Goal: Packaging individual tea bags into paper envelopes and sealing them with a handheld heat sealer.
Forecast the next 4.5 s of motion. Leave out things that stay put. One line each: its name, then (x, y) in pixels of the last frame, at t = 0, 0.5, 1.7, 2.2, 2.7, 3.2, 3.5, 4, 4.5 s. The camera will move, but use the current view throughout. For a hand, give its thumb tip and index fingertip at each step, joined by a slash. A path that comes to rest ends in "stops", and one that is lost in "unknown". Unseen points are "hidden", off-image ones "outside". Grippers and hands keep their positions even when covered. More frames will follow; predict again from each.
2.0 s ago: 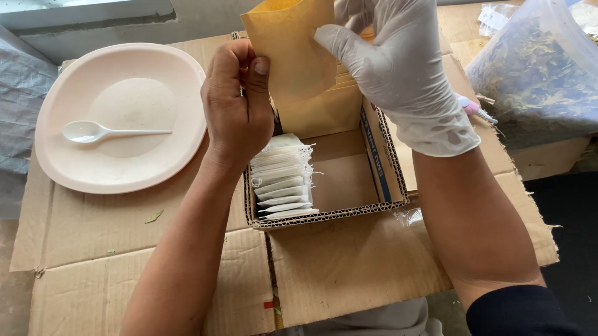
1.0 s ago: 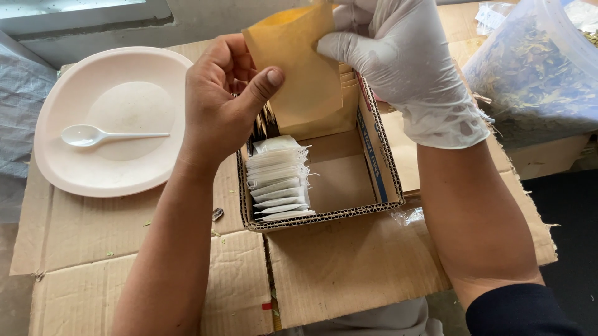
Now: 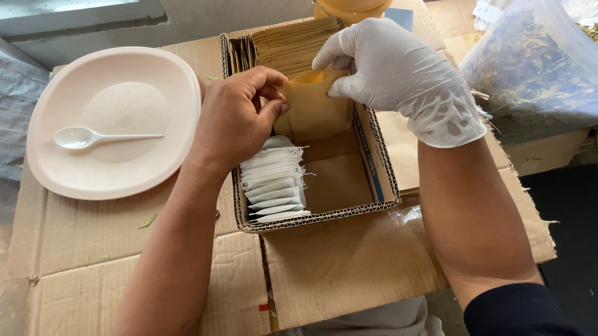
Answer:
brown paper envelope: (314, 105) (305, 106) (301, 106) (303, 103) (312, 94) (312, 95) (309, 102) (307, 98) hidden
left hand: (284, 105)/(288, 87) (280, 92)/(272, 82) (299, 107)/(285, 59) (307, 116)/(288, 57) (327, 109)/(315, 48) (326, 118)/(321, 58) (320, 126)/(312, 62) (317, 119)/(307, 53) (382, 94)/(380, 44)
right hand: (334, 91)/(318, 70) (321, 92)/(304, 69) (321, 86)/(304, 55) (324, 81)/(309, 52) (371, 77)/(366, 51) (359, 89)/(352, 65) (349, 96)/(337, 73) (348, 95)/(336, 68) (374, 81)/(360, 57)

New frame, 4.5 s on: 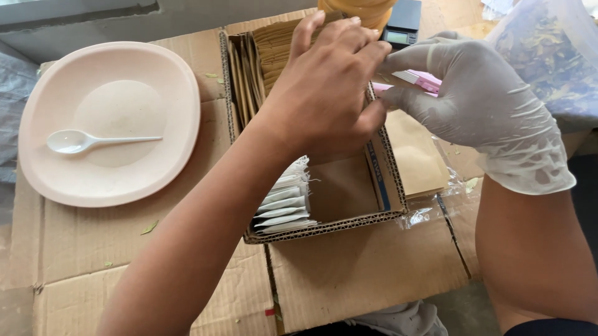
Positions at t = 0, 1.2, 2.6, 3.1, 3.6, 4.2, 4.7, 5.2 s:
brown paper envelope: hidden (320, 96) (320, 96) (300, 111) (299, 113) (299, 113) (295, 115) (293, 112)
pink handheld heat sealer: (416, 83) (450, 87) (395, 68) (332, 73) (330, 78) (323, 77) (317, 80) (315, 75)
left hand: (389, 103)/(388, 48) (412, 96)/(409, 73) (311, 117)/(302, 60) (271, 95)/(270, 92) (268, 94)/(269, 90) (293, 108)/(268, 84) (282, 96)/(271, 91) (285, 98)/(270, 101)
right hand: (381, 90)/(366, 63) (457, 97)/(449, 61) (385, 87)/(388, 77) (337, 94)/(312, 56) (329, 100)/(329, 86) (326, 92)/(307, 62) (314, 106)/(299, 48) (307, 96)/(298, 56)

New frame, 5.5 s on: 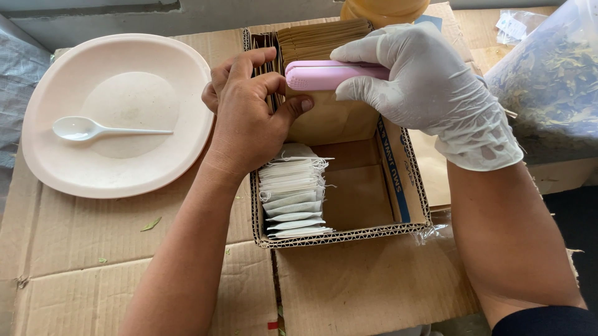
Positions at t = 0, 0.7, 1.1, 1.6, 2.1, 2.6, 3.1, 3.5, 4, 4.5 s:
pink handheld heat sealer: (348, 75) (332, 79) (345, 79) (331, 83) (328, 89) (323, 87) (325, 84) stops
left hand: (311, 101)/(291, 106) (312, 110)/(297, 111) (314, 105)/(297, 109) (312, 107)/(303, 96) (316, 104)/(326, 65) (302, 101)/(316, 62) (325, 114)/(297, 55) (320, 106)/(303, 55) (317, 102)/(303, 59) (309, 100)/(306, 51)
right hand: (338, 89)/(332, 62) (335, 86)/(338, 92) (337, 96)/(329, 72) (331, 91)/(335, 94) (328, 98)/(333, 90) (335, 78)/(349, 97) (329, 71)/(387, 95) (334, 69)/(355, 91) (337, 66)/(360, 92) (332, 65)/(368, 95)

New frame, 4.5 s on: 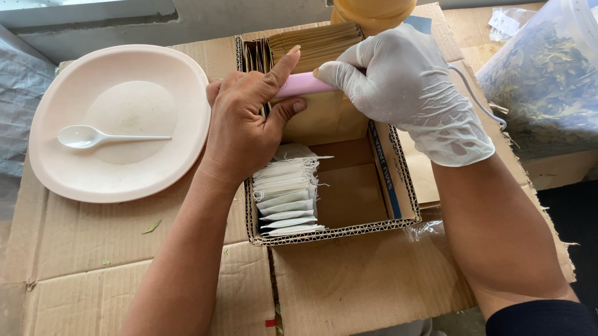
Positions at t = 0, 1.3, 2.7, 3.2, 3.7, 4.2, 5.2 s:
left hand: (300, 102)/(294, 54) (289, 82)/(277, 30) (281, 77)/(275, 108) (278, 78)/(267, 115) (276, 76)/(265, 118) (277, 77)/(270, 120) (281, 74)/(285, 93)
right hand: (320, 67)/(356, 95) (318, 64)/(350, 93) (320, 62)/(367, 90) (319, 65)/(336, 82) (318, 63)/(352, 91) (316, 66)/(360, 91) (325, 63)/(352, 90)

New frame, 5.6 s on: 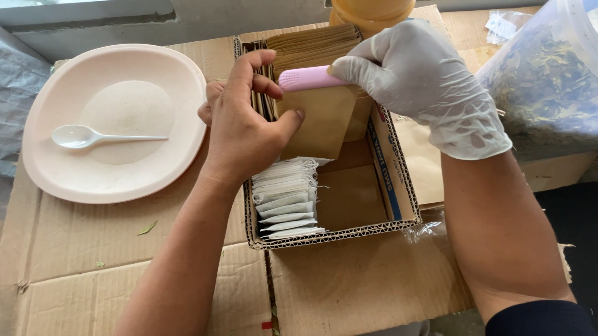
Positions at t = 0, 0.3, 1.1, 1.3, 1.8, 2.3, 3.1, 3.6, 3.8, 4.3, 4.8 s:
brown paper envelope: (317, 118) (310, 102) (315, 106) (316, 107) (318, 111) (319, 112) (330, 116) (323, 118) (323, 118) (321, 116) (333, 126)
pink handheld heat sealer: (322, 77) (324, 59) (324, 65) (325, 72) (329, 79) (339, 70) (333, 81) (322, 90) (322, 88) (343, 74) (439, 65)
left hand: (292, 115)/(275, 62) (294, 107)/(273, 64) (305, 115)/(281, 70) (307, 117)/(281, 69) (304, 121)/(283, 78) (297, 122)/(282, 77) (298, 116)/(285, 73) (303, 128)/(282, 75) (303, 129)/(284, 75) (319, 123)/(288, 59) (389, 78)/(375, 34)
right hand: (333, 64)/(363, 93) (338, 50)/(371, 83) (336, 56)/(339, 27) (334, 64)/(337, 40) (336, 71)/(341, 52) (345, 70)/(349, 48) (340, 76)/(348, 51) (324, 86)/(331, 61) (329, 86)/(333, 52) (342, 83)/(346, 33) (430, 84)/(442, 26)

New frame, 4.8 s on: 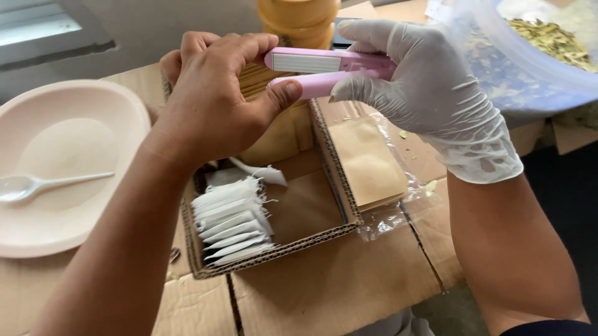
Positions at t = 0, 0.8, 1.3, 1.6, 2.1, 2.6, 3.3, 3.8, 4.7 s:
pink handheld heat sealer: (336, 73) (373, 81) (377, 93) (376, 92) (357, 95) (340, 118) stops
white tea bag: (262, 173) (262, 173) (262, 173) (262, 173) (262, 173) (255, 172) (196, 166) (231, 171) hidden
left hand: (296, 89)/(280, 47) (348, 96)/(322, 86) (357, 94)/(332, 94) (384, 99)/(333, 101) (305, 117)/(290, 103) (197, 182)/(203, 176) (186, 194)/(180, 142) (199, 175)/(216, 153) (229, 156)/(227, 130)
right hand: (334, 91)/(340, 32) (363, 102)/(378, 61) (373, 88)/(380, 67) (370, 89)/(377, 68) (330, 113)/(323, 85) (263, 171)/(265, 171) (193, 169)/(205, 169) (227, 156)/(209, 157) (276, 137)/(257, 80)

